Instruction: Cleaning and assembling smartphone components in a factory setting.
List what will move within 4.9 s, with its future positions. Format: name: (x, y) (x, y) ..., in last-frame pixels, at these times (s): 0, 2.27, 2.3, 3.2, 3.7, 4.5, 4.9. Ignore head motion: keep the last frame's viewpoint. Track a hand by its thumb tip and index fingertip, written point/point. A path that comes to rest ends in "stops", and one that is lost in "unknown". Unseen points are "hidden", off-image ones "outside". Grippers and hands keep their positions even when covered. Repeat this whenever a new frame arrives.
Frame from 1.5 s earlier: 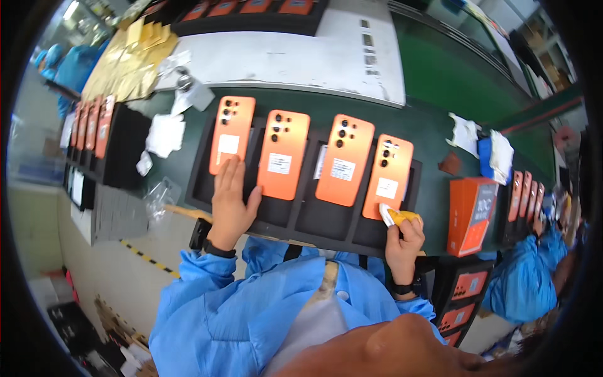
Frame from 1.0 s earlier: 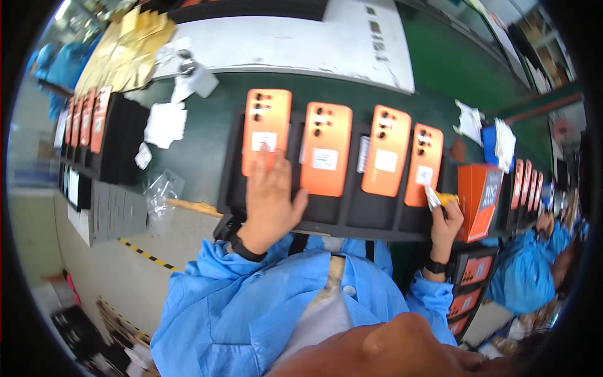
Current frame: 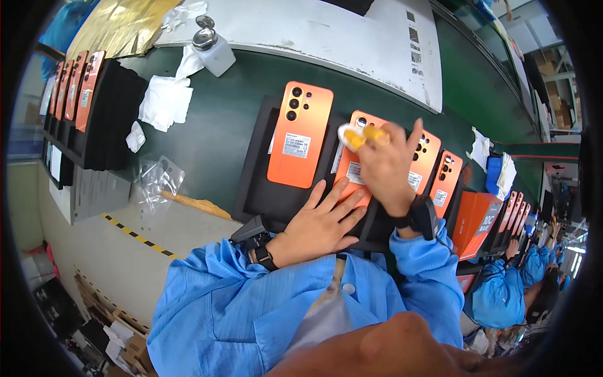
small white cleaning wipe: (346, 134) (289, 109) (290, 109) (312, 95) (295, 125) (301, 79) (310, 74)
left hand: (354, 242)/(363, 210) (336, 221)/(341, 180) (334, 219)/(338, 177) (330, 216)/(339, 183) (325, 214)/(338, 186) (295, 197)/(312, 170) (296, 194)/(313, 167)
right hand: (362, 148)/(353, 137) (311, 117)/(296, 108) (311, 116)/(296, 106) (324, 111)/(319, 102) (313, 138)/(301, 124) (309, 94)/(306, 88) (313, 88)/(313, 85)

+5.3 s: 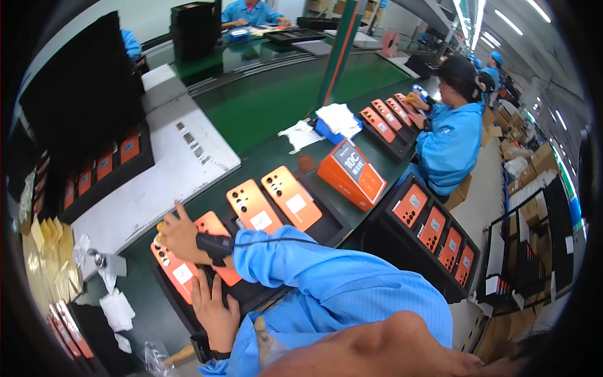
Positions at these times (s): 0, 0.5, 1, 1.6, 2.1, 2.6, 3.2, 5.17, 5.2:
small white cleaning wipe: (158, 239) (157, 238) (163, 263) (160, 237) (171, 248) (167, 241) (315, 178) (282, 165) (282, 165)
left hand: (228, 299)/(215, 278) (231, 295)/(220, 275) (237, 293)/(224, 274) (238, 293)/(224, 272) (237, 294)/(225, 274) (233, 297)/(222, 276) (222, 304)/(216, 286) (224, 320)/(220, 304) (224, 321)/(220, 304)
right hand: (167, 243)/(165, 240) (166, 240)/(161, 239) (177, 261)/(170, 259) (174, 233)/(172, 231) (187, 248)/(180, 246) (179, 245)/(178, 243) (327, 179)/(323, 172) (317, 196)/(318, 185) (318, 201)/(319, 190)

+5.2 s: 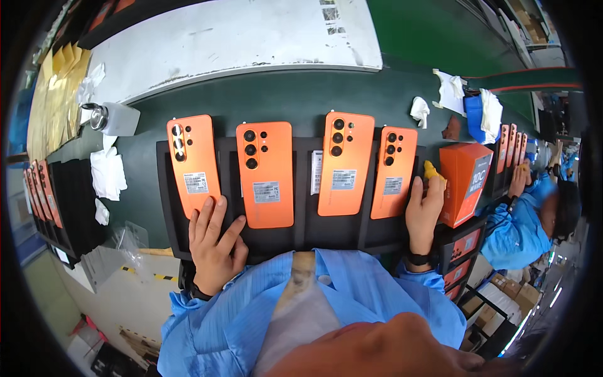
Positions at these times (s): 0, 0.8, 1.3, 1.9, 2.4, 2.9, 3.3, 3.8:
black foam tray of four orange phones: (302, 188) (302, 188) (302, 188) (302, 188) (305, 196) (304, 205) (297, 192) (276, 92)
left hand: (233, 240)/(239, 220) (244, 238)/(251, 220) (242, 237)/(247, 219) (231, 234)/(236, 218) (181, 204)/(162, 185) (167, 185)/(170, 181) (139, 198)/(149, 181) (138, 133)/(153, 123)
right hand: (419, 179)/(428, 167) (426, 173)/(434, 166) (423, 172)/(431, 164) (416, 172)/(425, 161) (411, 176)/(421, 172) (413, 189)/(422, 185) (423, 141)/(433, 132) (375, 103)/(382, 83)

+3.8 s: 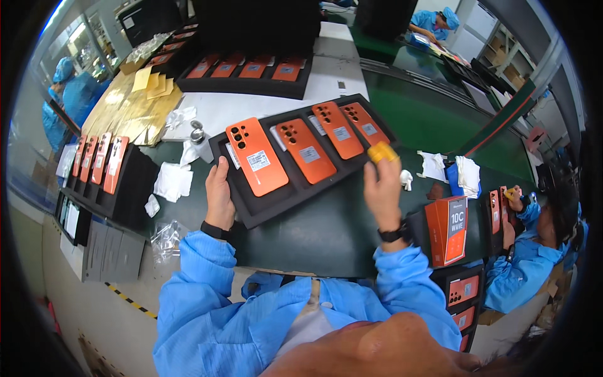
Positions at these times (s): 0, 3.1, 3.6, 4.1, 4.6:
black foam tray of four orange phones: (316, 151) (424, 116) stops
black foam tray of orange phones: (241, 73) (241, 73) (241, 73) (242, 71) (261, 85)
orange smartphone: (253, 70) (253, 70) (253, 70) (253, 70) (270, 87)
orange smartphone: (287, 71) (287, 71) (287, 71) (287, 71) (309, 97)
right hand: (369, 165)/(373, 152) (334, 195)/(330, 192) (342, 169)/(341, 164) (296, 98)/(297, 80) (311, 129)/(312, 113)

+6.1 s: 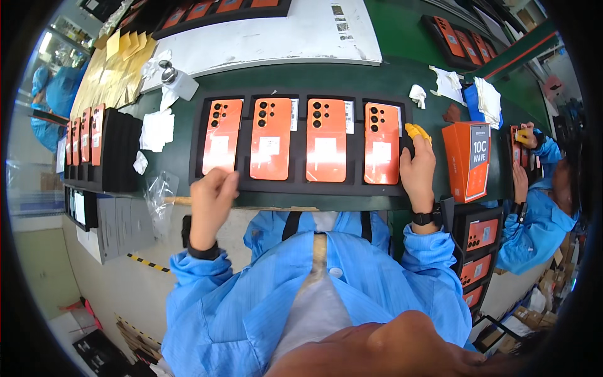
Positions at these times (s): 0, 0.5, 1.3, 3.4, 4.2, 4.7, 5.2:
orange smartphone: (326, 140) (323, 121) (292, 111) (321, 133) (329, 112) (334, 132) (332, 118)
orange smartphone: (382, 144) (379, 125) (408, 114) (330, 134) (342, 112) (349, 126) (343, 117)
left hand: (239, 178)/(236, 182) (344, 153)/(331, 117) (291, 126)/(292, 98) (318, 165)/(323, 128) (317, 152)/(318, 104) (319, 160)/(323, 115) (322, 145)/(327, 101)
right hand: (409, 150)/(411, 131) (362, 148)/(377, 124) (400, 134)/(403, 125) (338, 143)/(334, 128) (346, 130)/(344, 108) (349, 146)/(352, 120) (355, 132)/(354, 112)

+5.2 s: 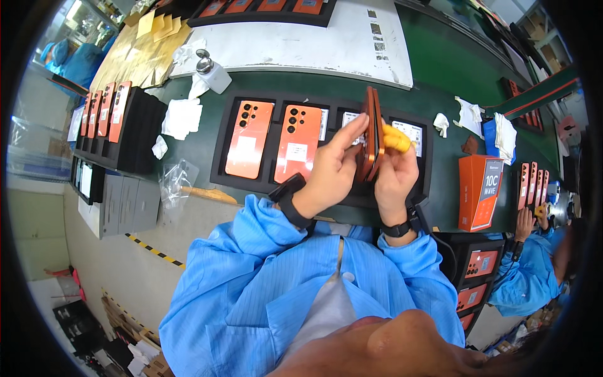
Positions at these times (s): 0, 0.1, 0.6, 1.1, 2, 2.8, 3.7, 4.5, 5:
orange smartphone: (367, 134) (367, 139) (366, 147) (366, 151) (375, 132) (375, 160) (362, 113) (359, 118) (359, 118)
orange smartphone: (378, 134) (376, 139) (375, 148) (373, 151) (385, 133) (382, 160) (405, 135) stops
left hand: (350, 157)/(362, 116) (350, 165)/(364, 125) (348, 160)/(357, 124) (345, 168)/(361, 130) (354, 161)/(365, 119) (367, 182)/(376, 121) (349, 147)/(377, 138) (263, 142)/(246, 117) (260, 138)/(249, 115)
right hand: (383, 149)/(386, 131) (380, 161)/(383, 146) (374, 153)/(373, 131) (372, 157)/(372, 137) (378, 160)/(389, 132) (370, 169)/(387, 136) (405, 172)/(404, 150) (272, 159)/(279, 129) (286, 146)/(290, 114)

